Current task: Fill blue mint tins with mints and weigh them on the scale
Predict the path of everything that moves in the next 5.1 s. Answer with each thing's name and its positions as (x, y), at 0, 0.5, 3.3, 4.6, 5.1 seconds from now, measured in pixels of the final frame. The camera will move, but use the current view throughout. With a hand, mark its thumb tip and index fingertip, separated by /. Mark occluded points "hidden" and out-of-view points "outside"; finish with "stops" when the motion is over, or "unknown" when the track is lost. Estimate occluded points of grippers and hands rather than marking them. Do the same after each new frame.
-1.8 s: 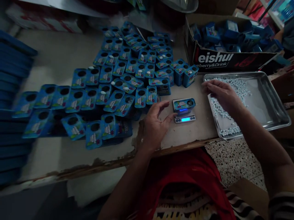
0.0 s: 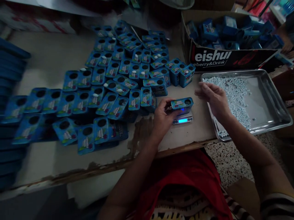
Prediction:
blue mint tin: (187, 74) (187, 74) (187, 74) (215, 91) (217, 97)
left hand: (183, 109)/(176, 101) (175, 111)/(168, 97) (161, 116)/(161, 110) (220, 108)/(224, 112) (218, 105)/(220, 107)
right hand: (202, 83)/(198, 85) (202, 79)/(198, 73) (223, 103)/(224, 106) unknown

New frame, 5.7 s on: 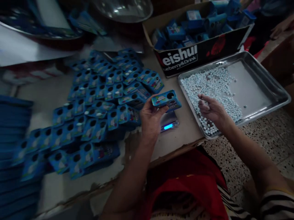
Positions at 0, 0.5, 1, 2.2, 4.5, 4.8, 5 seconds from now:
blue mint tin: (165, 100) (156, 112) (156, 111) (156, 111) hidden hidden hidden
left hand: (169, 106)/(159, 96) (162, 117)/(152, 107) (137, 135)/(125, 124) (144, 127)/(135, 115) unknown
right hand: (199, 95)/(200, 96) (200, 98)/(201, 97) (161, 99)/(165, 99) (147, 98)/(151, 97) (205, 90)/(207, 88) (184, 96)/(187, 95) (166, 100)/(171, 98)

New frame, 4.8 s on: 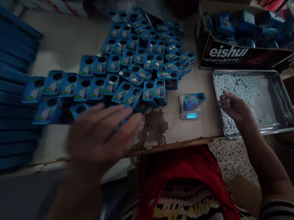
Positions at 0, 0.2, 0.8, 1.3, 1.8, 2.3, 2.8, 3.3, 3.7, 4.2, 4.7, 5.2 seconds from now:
blue mint tin: (195, 100) (195, 100) (222, 98) (198, 100) (213, 105) (191, 103) (192, 102) (192, 102) (192, 102) (192, 102) (198, 104) (195, 104)
left hand: (137, 122)/(127, 114) (177, 114)/(171, 99) (214, 106)/(227, 106) (197, 105)/(191, 95) (203, 104)/(213, 100) (192, 107)/(184, 98) (178, 110)/(172, 98) (168, 106)/(158, 90) (175, 103)/(167, 87) (190, 107)/(188, 97) (190, 107)/(199, 101) (201, 108)/(192, 100)
right hand: (223, 95)/(225, 94) (213, 93)/(214, 92) (236, 97)/(225, 99) (222, 104)/(221, 102) (220, 98)/(217, 101) (218, 98)/(214, 99) (246, 88)/(250, 79) (237, 100)/(240, 97) (234, 99)/(236, 96) (229, 99)/(226, 99) (207, 107)/(205, 103) (206, 100)/(204, 103)

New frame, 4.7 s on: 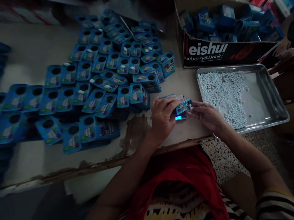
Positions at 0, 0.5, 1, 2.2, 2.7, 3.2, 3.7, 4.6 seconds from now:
blue mint tin: (180, 105) (176, 106) (168, 105) hidden hidden hidden hidden hidden
blue mint tin: (145, 80) (145, 80) (145, 80) (176, 99) (174, 102) stops
left hand: (173, 109)/(181, 102) (183, 109)/(174, 102) (174, 110)/(166, 103) unknown
right hand: (190, 108)/(189, 103) (187, 101)/(186, 104) (196, 84)/(198, 88) (181, 101)/(184, 103) (209, 101)/(213, 92) (209, 106)/(209, 105) (227, 98)/(229, 100) (178, 103)/(176, 99)

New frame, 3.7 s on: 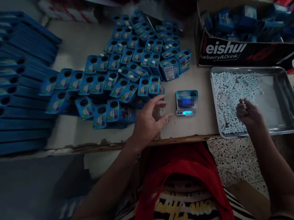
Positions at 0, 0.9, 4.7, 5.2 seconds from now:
left hand: (171, 114)/(165, 98) (166, 114)/(164, 103) (132, 111)/(112, 86) (175, 110)/(166, 93)
right hand: (239, 99)/(241, 102) (190, 98)/(189, 94) (224, 96)/(226, 96) (199, 90)/(200, 89)

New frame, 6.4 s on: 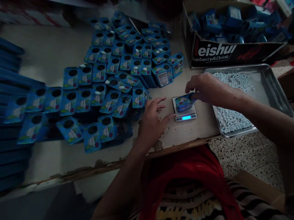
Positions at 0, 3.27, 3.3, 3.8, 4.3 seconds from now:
blue mint tin: (138, 97) (189, 104) (189, 105) (187, 100) (187, 100)
blue mint tin: (17, 109) outside outside (31, 118) (39, 128)
blue mint tin: (36, 99) (17, 97) (18, 97) (46, 106) (54, 114)
blue mint tin: (31, 128) (16, 128) (16, 129) (53, 135) (77, 139)
blue mint tin: (70, 130) (70, 130) (70, 130) (77, 131) (97, 132)
blue mint tin: (53, 100) (40, 98) (40, 98) (67, 105) (73, 108)
left hand: (173, 113)/(166, 98) (9, 89)/(15, 81) (6, 90)/(14, 81) (57, 113)/(53, 111) (61, 118)/(59, 116)
right hand: (195, 94)/(187, 95) (195, 102)/(198, 103) (196, 102)/(200, 103) (199, 91)/(194, 95) (198, 93)/(193, 97)

